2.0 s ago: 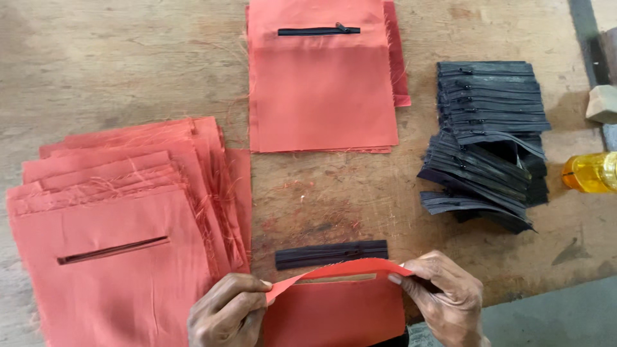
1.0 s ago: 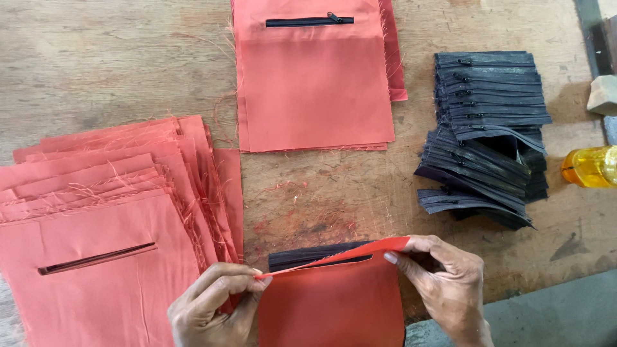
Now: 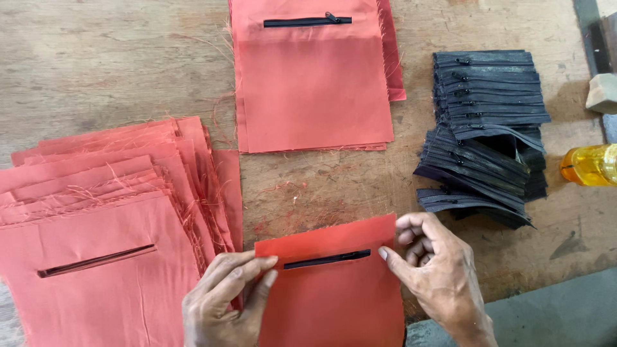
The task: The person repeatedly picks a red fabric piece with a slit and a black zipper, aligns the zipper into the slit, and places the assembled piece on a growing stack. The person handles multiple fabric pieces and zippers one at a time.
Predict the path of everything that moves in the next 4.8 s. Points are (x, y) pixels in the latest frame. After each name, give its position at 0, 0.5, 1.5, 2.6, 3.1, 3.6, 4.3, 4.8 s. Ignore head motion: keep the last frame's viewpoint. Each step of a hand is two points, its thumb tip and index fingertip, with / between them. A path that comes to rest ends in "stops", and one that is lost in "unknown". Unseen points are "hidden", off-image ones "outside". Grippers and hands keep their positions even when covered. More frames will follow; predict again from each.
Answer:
left hand: (271, 270)/(268, 259) (275, 265)/(272, 252) (275, 263)/(274, 251) (276, 270)/(277, 255) (277, 269)/(278, 254) (270, 281)/(281, 260) (330, 271)/(340, 246) (282, 272)/(281, 259)
right hand: (385, 252)/(397, 231) (383, 249)/(403, 227) (346, 260)/(343, 246) (350, 261)/(345, 245) (349, 261)/(345, 245) (348, 263)/(343, 246) (357, 264)/(350, 246) (372, 260)/(370, 241)

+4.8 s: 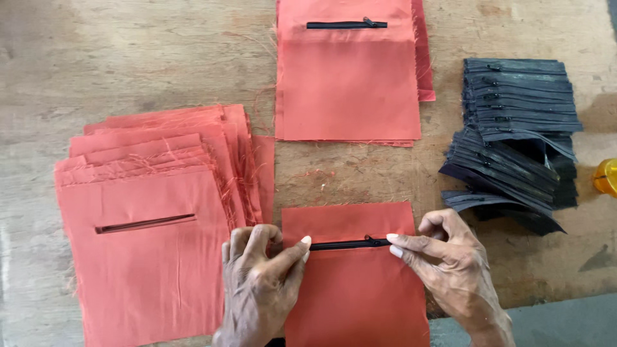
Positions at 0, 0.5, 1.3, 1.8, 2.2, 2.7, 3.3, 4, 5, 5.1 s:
red fabric piece with slit: (353, 279) (352, 279) (353, 277) (356, 273) (357, 282) (352, 275) (375, 250) (367, 242) (387, 224) (393, 216)
black zipper: (349, 245) (349, 245) (349, 245) (349, 245) (359, 248) (361, 237) (363, 223) (381, 214) (382, 189) (385, 181)
left hand: (307, 255)/(307, 241) (318, 259)/(323, 239) (307, 256)/(306, 238) (335, 229)/(334, 220) (339, 235)/(343, 230) (371, 240)/(367, 204) (314, 231)/(297, 184) (376, 224)/(394, 171) (365, 199)/(368, 184) (344, 197)/(346, 185)
right hand: (394, 253)/(394, 234) (392, 251)/(385, 235) (408, 255)/(405, 233) (405, 246)/(411, 222) (399, 256)/(425, 196) (387, 236)/(389, 205) (427, 214)/(425, 196) (392, 223)/(385, 195) (420, 184)/(414, 172) (441, 172)/(441, 158)

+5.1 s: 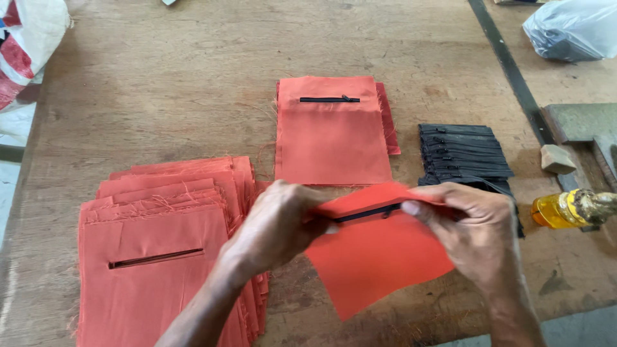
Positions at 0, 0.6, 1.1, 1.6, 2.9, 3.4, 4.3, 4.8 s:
red fabric piece with slit: (376, 247) (355, 205) (334, 129) stops
black zipper: (366, 213) (358, 175) (330, 98) stops
black zipper: hidden hidden hidden hidden (471, 233) (458, 250) (390, 256) (371, 266)
left hand: (335, 226)/(336, 218) (309, 175)/(306, 166) (296, 98)/(277, 78) (322, 125)/(321, 122) (434, 214)/(451, 212) (444, 231)/(452, 214) (368, 272)/(374, 256) (373, 285)/(370, 255)
right hand: (407, 204)/(406, 194) (423, 181)/(413, 168) (368, 100)/(375, 90) (431, 123)/(430, 105) (464, 253)/(457, 235) (472, 279)/(451, 262) (424, 257)/(405, 240) (380, 273)/(382, 238)

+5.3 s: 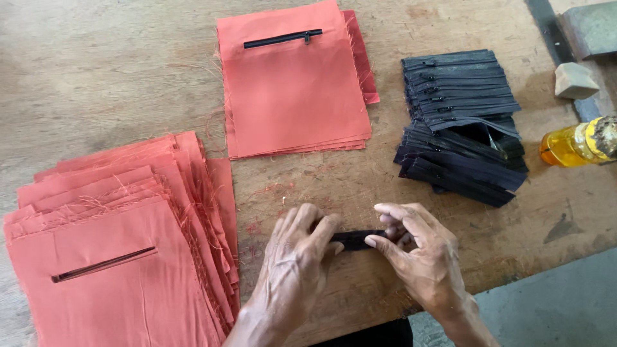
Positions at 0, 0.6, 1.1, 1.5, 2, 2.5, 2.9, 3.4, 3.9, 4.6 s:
black zipper: (345, 240) (343, 242) (341, 241) (328, 244) (315, 245) stops
red fabric piece with slit: (111, 285) (111, 285) (111, 285) (111, 285) (111, 285) (117, 300) outside (228, 276) (376, 340) (337, 307)
left hand: (335, 243)/(336, 221) (334, 256)/(349, 238) (341, 250)/(340, 236) (319, 251)/(314, 238) (211, 270)/(195, 262) (164, 269)/(159, 269) outside (164, 292)/(126, 280) outside/(269, 337) (270, 300)/(271, 295)
right hand: (369, 240)/(378, 203) (363, 243)/(374, 207) (374, 238)/(381, 208) (376, 237)/(382, 211) (365, 241)/(370, 215) (234, 288)/(199, 271) (218, 289)/(171, 272) (265, 256)/(254, 237) (462, 317)/(452, 294) (390, 269)/(395, 257)

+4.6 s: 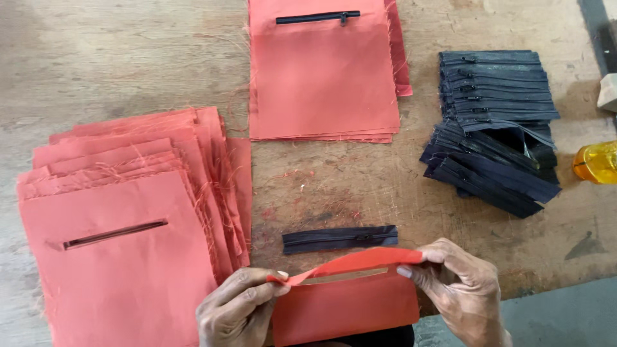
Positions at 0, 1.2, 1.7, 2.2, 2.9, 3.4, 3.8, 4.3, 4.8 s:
red fabric piece with slit: (345, 302) (345, 295) (343, 295) (344, 293) (345, 285) (346, 275) (345, 275) (341, 278) (338, 281)
left hand: (279, 288)/(282, 284) (277, 278)/(273, 280) (279, 281)/(275, 279) (276, 278)/(272, 276) (278, 262)/(270, 263) (280, 250)/(269, 251) (277, 248)/(271, 245) (276, 248)/(272, 238) (282, 251)/(272, 234)
right hand: (404, 270)/(411, 258) (404, 259)/(411, 250) (406, 259)/(414, 248) (403, 259)/(411, 249) (407, 247)/(416, 235) (403, 241)/(410, 233) (402, 244)/(412, 238) (396, 248)/(412, 243) (392, 258)/(406, 247)

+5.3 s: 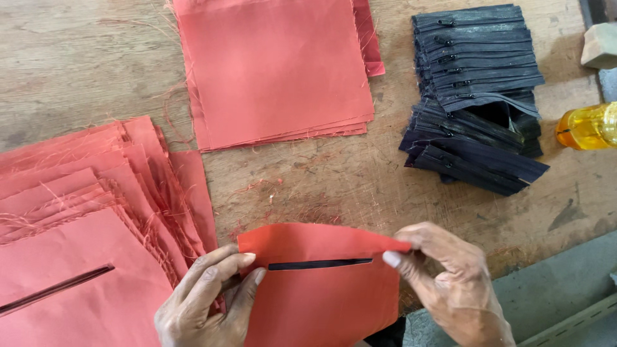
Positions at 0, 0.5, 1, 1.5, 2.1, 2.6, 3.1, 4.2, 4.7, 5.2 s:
black zipper: (320, 264) (320, 264) (303, 286) (288, 259) (306, 248) (319, 246) (342, 263) (392, 284) (367, 249) (359, 250)
red fabric piece with slit: (323, 292) (350, 339) (353, 346) (327, 330) (337, 313) (222, 291) (191, 277) stops
left hand: (257, 266)/(243, 253) outside outside (319, 289)/(328, 267) (326, 254)/(325, 235) (173, 202)/(154, 182) (327, 258)/(331, 234) (372, 241)/(344, 220) (339, 225)/(347, 204) (350, 243)/(349, 219)
right hand: (388, 252)/(393, 242) (386, 266)/(386, 246) (343, 297)/(342, 279) (353, 248)/(350, 235) (364, 238)/(360, 227) (363, 226)/(373, 223) (380, 225)/(383, 215) (376, 231)/(383, 187) (367, 237)/(356, 209) (365, 236)/(365, 218)

